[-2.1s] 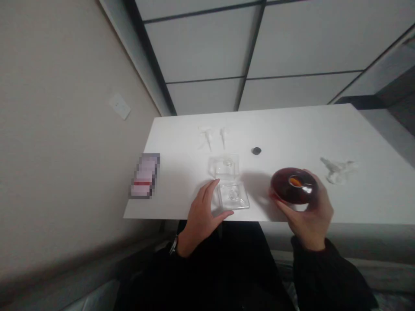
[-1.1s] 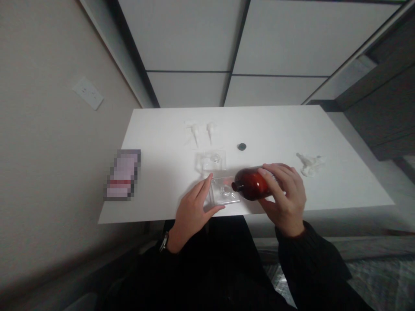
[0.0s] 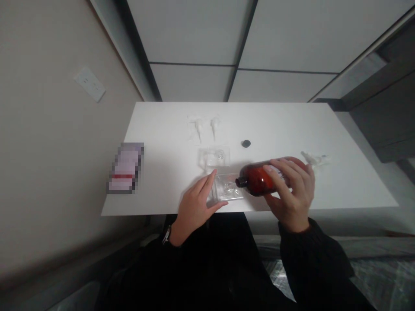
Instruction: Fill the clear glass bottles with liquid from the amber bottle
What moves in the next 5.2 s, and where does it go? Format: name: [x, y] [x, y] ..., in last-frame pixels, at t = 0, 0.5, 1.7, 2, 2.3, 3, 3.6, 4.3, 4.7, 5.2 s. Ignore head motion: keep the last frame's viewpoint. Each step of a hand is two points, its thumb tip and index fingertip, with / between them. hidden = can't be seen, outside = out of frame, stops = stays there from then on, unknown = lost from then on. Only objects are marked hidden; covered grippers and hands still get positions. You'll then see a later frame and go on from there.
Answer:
amber bottle: [269, 177] [274, 177] [272, 176] [273, 176] [276, 175] [281, 172] [283, 171] [287, 171] [289, 171] [292, 170]
right hand: [267, 179]/[267, 166] [262, 180]/[266, 169] [271, 179]/[265, 166] [273, 180]/[266, 166] [274, 178]/[265, 165] [278, 177]/[270, 164] [279, 178]/[271, 165] [282, 176]/[271, 165] [284, 176]/[273, 164] [286, 174]/[275, 165]

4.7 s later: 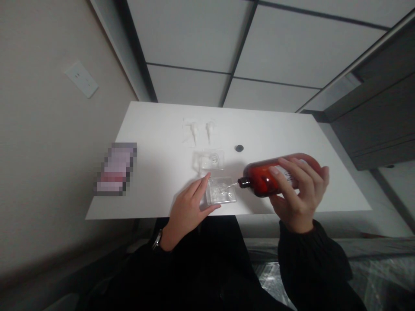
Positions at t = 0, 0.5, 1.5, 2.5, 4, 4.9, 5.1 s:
amber bottle: [280, 175] [283, 175] [285, 174] [260, 183] [273, 183] [263, 173] [258, 172]
square clear glass bottle: [220, 191] [221, 191] [221, 191] [222, 190] [193, 159] [207, 179] [208, 178]
square clear glass bottle: [208, 160] [208, 160] [208, 160] [208, 160] [212, 162] [227, 179] [227, 178]
left hand: [220, 205]/[212, 173] [220, 206]/[212, 172] [221, 206]/[212, 173] [221, 204]/[213, 175] [205, 173]/[202, 130] [221, 197]/[213, 146] [219, 193]/[214, 146]
right hand: [275, 180]/[266, 169] [277, 179]/[267, 169] [278, 180]/[267, 170] [254, 186]/[259, 168] [259, 187]/[277, 170] [256, 177]/[273, 157] [255, 176]/[267, 156]

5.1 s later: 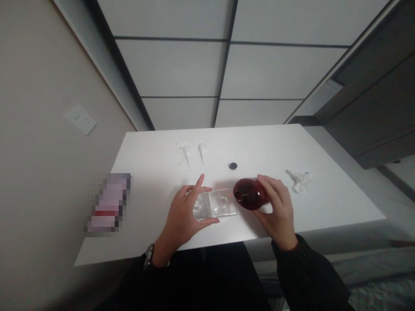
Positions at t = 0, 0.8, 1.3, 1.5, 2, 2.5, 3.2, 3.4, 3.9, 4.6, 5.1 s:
amber bottle: [252, 194] [258, 190] [261, 187] [262, 187] [262, 186] [265, 185] [267, 183] [268, 182] [270, 181] [272, 179] [275, 178]
right hand: [251, 197]/[257, 178] [256, 192]/[251, 180] [261, 191]/[250, 180] [262, 191]/[250, 180] [260, 190]/[248, 183] [262, 190]/[247, 182] [262, 187]/[247, 182] [263, 186]/[248, 182] [265, 184]/[248, 181] stops

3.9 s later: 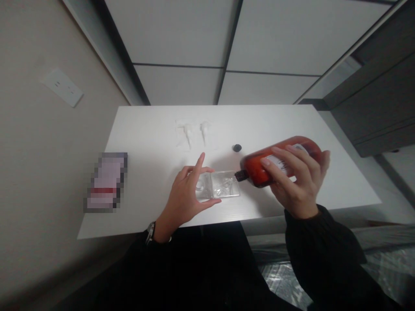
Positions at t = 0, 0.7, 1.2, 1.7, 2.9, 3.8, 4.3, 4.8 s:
amber bottle: [281, 162] [285, 160] [288, 158] [292, 158] [290, 156] [275, 159] [269, 161] [265, 163]
right hand: [273, 166]/[258, 161] [273, 165]/[260, 161] [276, 165]/[262, 161] [279, 162]/[265, 159] [278, 163]/[256, 164] [262, 167]/[242, 167] [263, 169]/[237, 175] [259, 171]/[222, 182]

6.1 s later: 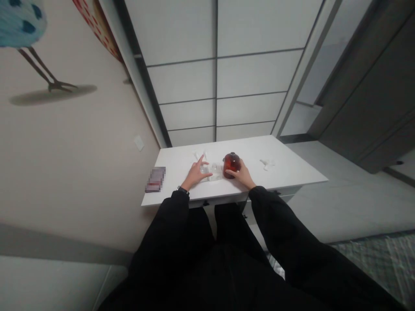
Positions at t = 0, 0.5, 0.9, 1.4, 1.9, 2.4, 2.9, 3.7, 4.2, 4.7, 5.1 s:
white pump dispenser top: [196, 156] [196, 156] [196, 156] [196, 154] [187, 150] [196, 153] [199, 166] stops
left hand: [212, 174]/[205, 153] [194, 158]/[187, 141] [191, 156]/[189, 152] [199, 157]/[196, 153] [190, 148]/[186, 144] [199, 158]/[195, 153] [206, 172]/[199, 163] [206, 172]/[203, 165] [206, 172]/[203, 165] [207, 172]/[200, 165] [203, 169]/[201, 166]
right hand: [224, 170]/[231, 157] [254, 151]/[259, 131] [255, 152]/[245, 152] [242, 143]/[237, 150] [236, 144]/[237, 155] [234, 146]/[235, 155] stops

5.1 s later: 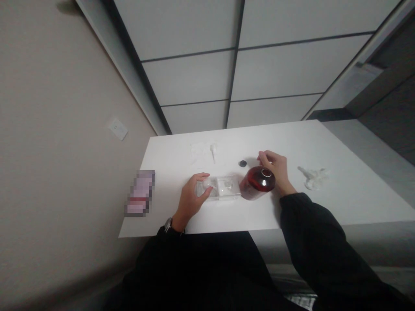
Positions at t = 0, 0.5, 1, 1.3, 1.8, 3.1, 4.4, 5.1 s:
white pump dispenser top: [213, 151] [213, 151] [213, 151] [213, 151] [213, 151] [213, 151] [213, 151] [212, 140]
left hand: [210, 188]/[206, 184] [208, 188]/[204, 183] [209, 189]/[205, 184] [210, 189]/[204, 182] [213, 190]/[206, 181] [219, 197]/[212, 187] [210, 207]/[199, 168] [219, 139]/[215, 136]

